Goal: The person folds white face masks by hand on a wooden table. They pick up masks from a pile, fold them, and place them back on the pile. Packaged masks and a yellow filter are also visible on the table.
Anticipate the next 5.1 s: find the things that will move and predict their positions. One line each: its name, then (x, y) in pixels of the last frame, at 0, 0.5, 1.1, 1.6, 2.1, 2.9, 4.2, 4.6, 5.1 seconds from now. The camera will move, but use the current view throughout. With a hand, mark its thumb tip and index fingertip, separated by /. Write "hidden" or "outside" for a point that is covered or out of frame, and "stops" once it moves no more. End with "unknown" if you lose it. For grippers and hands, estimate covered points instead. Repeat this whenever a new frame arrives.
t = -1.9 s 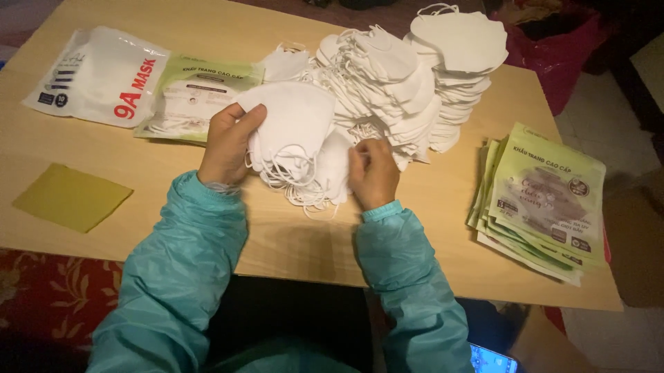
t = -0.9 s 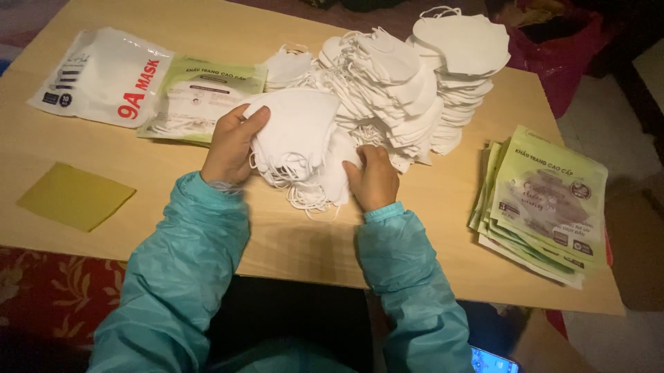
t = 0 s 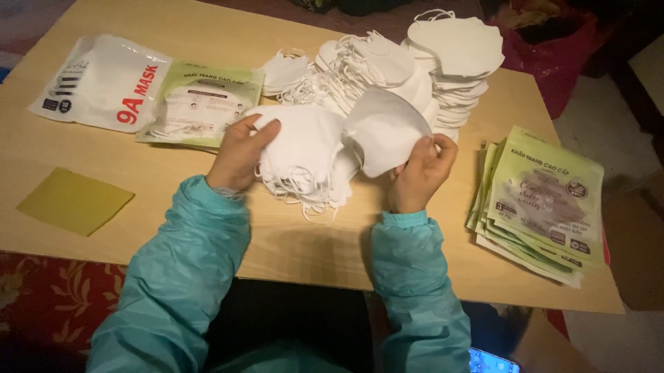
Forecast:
stack of white face masks: (299, 145) (297, 161) (304, 155) (274, 118) (260, 107) (286, 122) (290, 128) (306, 145) (281, 121)
white face mask: (384, 130) (321, 154) (324, 144) hidden hidden hidden hidden hidden hidden
white face mask: hidden hidden hidden (325, 160) (327, 158) (371, 135) hidden hidden hidden
white face mask: hidden hidden hidden hidden hidden hidden (357, 142) (319, 155) hidden
left hand: (280, 121)/(281, 125) (305, 138)/(298, 137) (281, 124)/(288, 129) (252, 101)/(266, 101) (233, 99)/(240, 96) (258, 120)/(251, 88) (260, 119)/(273, 112) (294, 136)/(294, 123) (253, 119)/(264, 120)
right hand: (428, 139)/(431, 139) (351, 148)/(353, 144) (362, 144)/(365, 142) (343, 151)/(353, 142) (358, 154)/(364, 150) (396, 139)/(405, 138) (397, 140)/(399, 140) (357, 145)/(358, 138) (360, 150)/(366, 143)

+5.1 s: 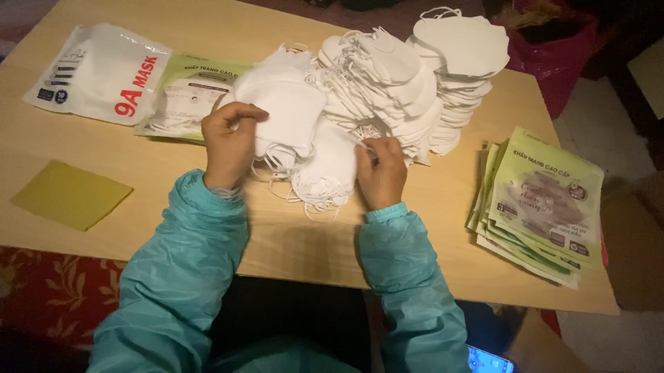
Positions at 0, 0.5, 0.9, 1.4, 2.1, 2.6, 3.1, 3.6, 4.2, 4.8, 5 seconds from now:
stack of white face masks: (282, 116) (308, 141) (283, 117) (263, 103) (279, 112) (262, 105) (302, 147) (287, 118) (281, 122) (267, 104) (268, 103)
white face mask: (332, 161) (324, 146) hidden hidden hidden hidden hidden hidden hidden hidden hidden
white face mask: hidden hidden (333, 161) (362, 121) hidden hidden hidden hidden hidden hidden hidden
white face mask: hidden hidden hidden hidden (329, 161) (374, 119) (312, 153) hidden hidden hidden hidden
white face mask: hidden hidden hidden hidden hidden hidden hidden (328, 168) (354, 128) hidden hidden
left hand: (254, 113)/(266, 115) (302, 137)/(298, 123) (257, 112)/(239, 71) (247, 106)/(252, 95) (254, 106)/(250, 99) (243, 107)/(248, 94) (298, 133)/(296, 130) (260, 107)/(257, 99) (264, 114)/(274, 107) (234, 99)/(237, 98) (233, 100)/(231, 92)
right hand: (361, 148)/(367, 141) (357, 143)/(360, 138) (345, 163)/(362, 146) (402, 137)/(404, 137) (343, 165)/(359, 152) (397, 139)/(399, 137) (346, 154)/(349, 149) (345, 165)/(355, 155) (391, 137)/(395, 135) (327, 173)/(349, 155) (344, 157)/(352, 152)

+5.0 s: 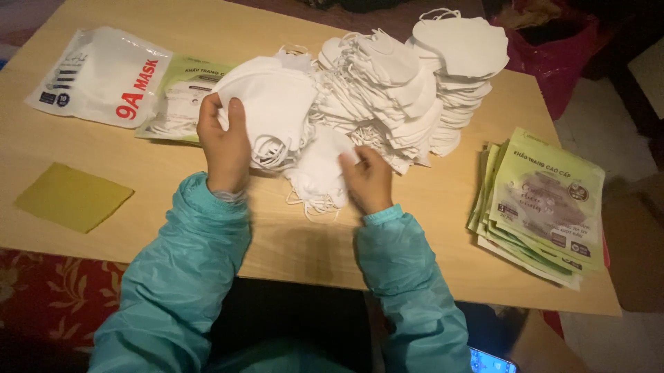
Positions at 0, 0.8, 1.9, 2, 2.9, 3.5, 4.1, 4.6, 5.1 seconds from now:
stack of white face masks: (270, 106) (297, 151) (290, 123) (301, 129) (327, 154) (321, 158) (280, 112) stops
white face mask: (324, 163) (321, 135) hidden hidden hidden hidden hidden hidden hidden
white face mask: hidden hidden (397, 129) (411, 129) (334, 156) hidden hidden hidden hidden
left hand: (235, 102)/(233, 94) (283, 121)/(282, 128) (264, 105)/(268, 113) (279, 116)/(278, 122) (292, 123)/(301, 123) (299, 132)/(291, 105) (255, 111)/(257, 97) stops
right hand: (345, 159)/(353, 153) (354, 149)/(352, 150) (434, 137)/(440, 141) (440, 135)/(444, 140) (374, 144)/(375, 134) (366, 144)/(362, 134) (327, 171)/(349, 156) (366, 147)/(373, 149) (344, 160)/(351, 156)

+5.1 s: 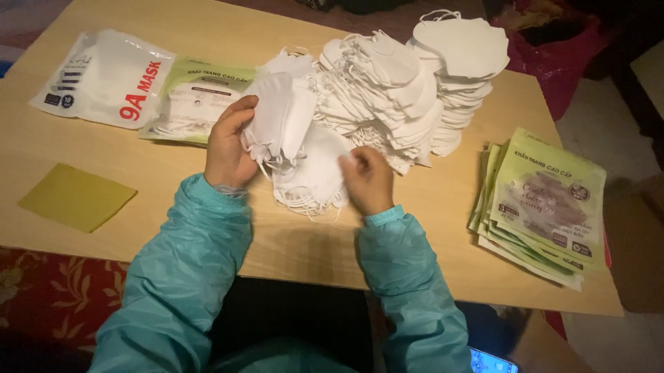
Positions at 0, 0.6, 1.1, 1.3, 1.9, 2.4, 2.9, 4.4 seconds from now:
stack of white face masks: (280, 117) (311, 154) (281, 116) (277, 114) (303, 142) (287, 132) (274, 130) (280, 133)
white face mask: hidden hidden (323, 163) (352, 135) (311, 142) hidden hidden hidden
white face mask: hidden hidden hidden hidden hidden (326, 170) (357, 124) hidden
white face mask: hidden hidden hidden hidden hidden hidden (318, 170) (370, 138)
left hand: (253, 113)/(255, 99) (306, 140)/(302, 127) (254, 104)/(241, 92) (257, 108)/(250, 94) (283, 121)/(282, 120) (260, 120)/(263, 104) (249, 116)/(253, 104) (254, 122)/(258, 110)
right hand: (344, 160)/(351, 155) (340, 158)/(348, 152) (337, 165)/(347, 160) (385, 140)/(388, 140) (356, 149)/(359, 142) (325, 173)/(346, 161) (386, 140)/(392, 145) (408, 140)/(412, 144)

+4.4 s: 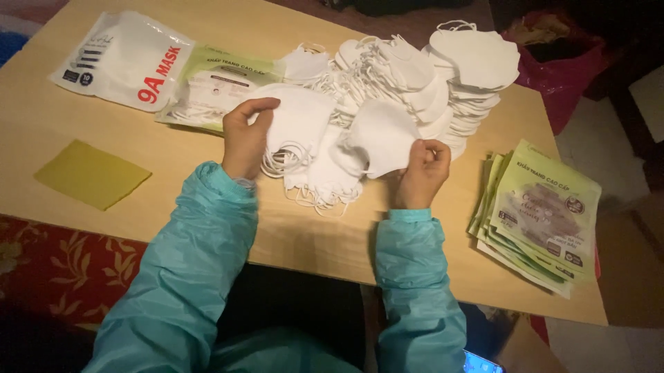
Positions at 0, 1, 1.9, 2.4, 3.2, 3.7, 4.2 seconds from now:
stack of white face masks: (296, 124) (319, 156) (296, 119) (314, 148) (289, 116) (302, 130) (295, 114)
white face mask: (382, 137) (341, 154) hidden hidden hidden hidden hidden
white face mask: hidden hidden (362, 143) (326, 146) hidden hidden hidden
white face mask: hidden hidden hidden hidden (331, 161) (369, 136) hidden
left hand: (272, 112)/(277, 100) (302, 120)/(305, 134) (271, 102)/(274, 92) (307, 123)/(306, 119) (265, 91)/(266, 96) (284, 106)/(286, 105) (265, 91)/(267, 97)
right hand: (418, 142)/(421, 145) (379, 145)/(384, 137) (400, 141)/(401, 140) (366, 144)/(370, 139) (341, 161)/(353, 143) (407, 140)/(410, 139) (332, 168)/(350, 153)

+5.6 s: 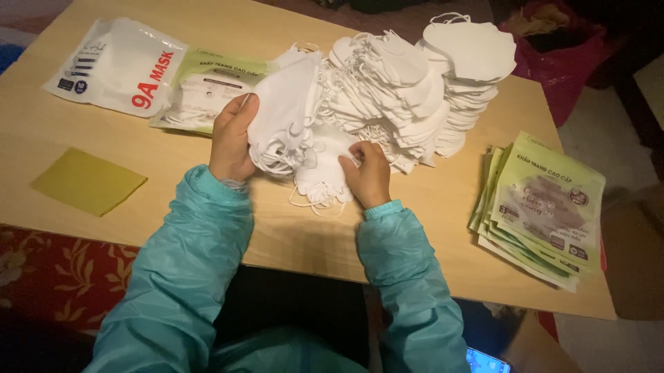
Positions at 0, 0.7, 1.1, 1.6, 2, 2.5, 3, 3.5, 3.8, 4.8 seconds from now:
stack of white face masks: (284, 116) (285, 119) (287, 123) (294, 129) (326, 160) (318, 168) (315, 146) (307, 142) (293, 125) (289, 116)
white face mask: (327, 161) (327, 161) (337, 159) (364, 134) (391, 134) (340, 142) (367, 140) (313, 137) hidden hidden
left hand: (254, 94)/(257, 98) (257, 95)/(260, 98) (262, 98)/(264, 101) (268, 102)/(270, 104) (320, 137)/(318, 133) (320, 134)/(322, 124) (300, 127)/(302, 104) (289, 116)/(279, 91) (266, 107)/(266, 95) (258, 102)/(247, 78)
right hand: (341, 161)/(352, 149) (350, 158)/(366, 145) (350, 165)/(363, 155) (409, 143)/(412, 139) (427, 139)/(429, 139) (381, 143)/(383, 142) (406, 138)/(408, 139) (361, 147)/(367, 138) (347, 159)/(361, 153) (339, 165)/(357, 154)

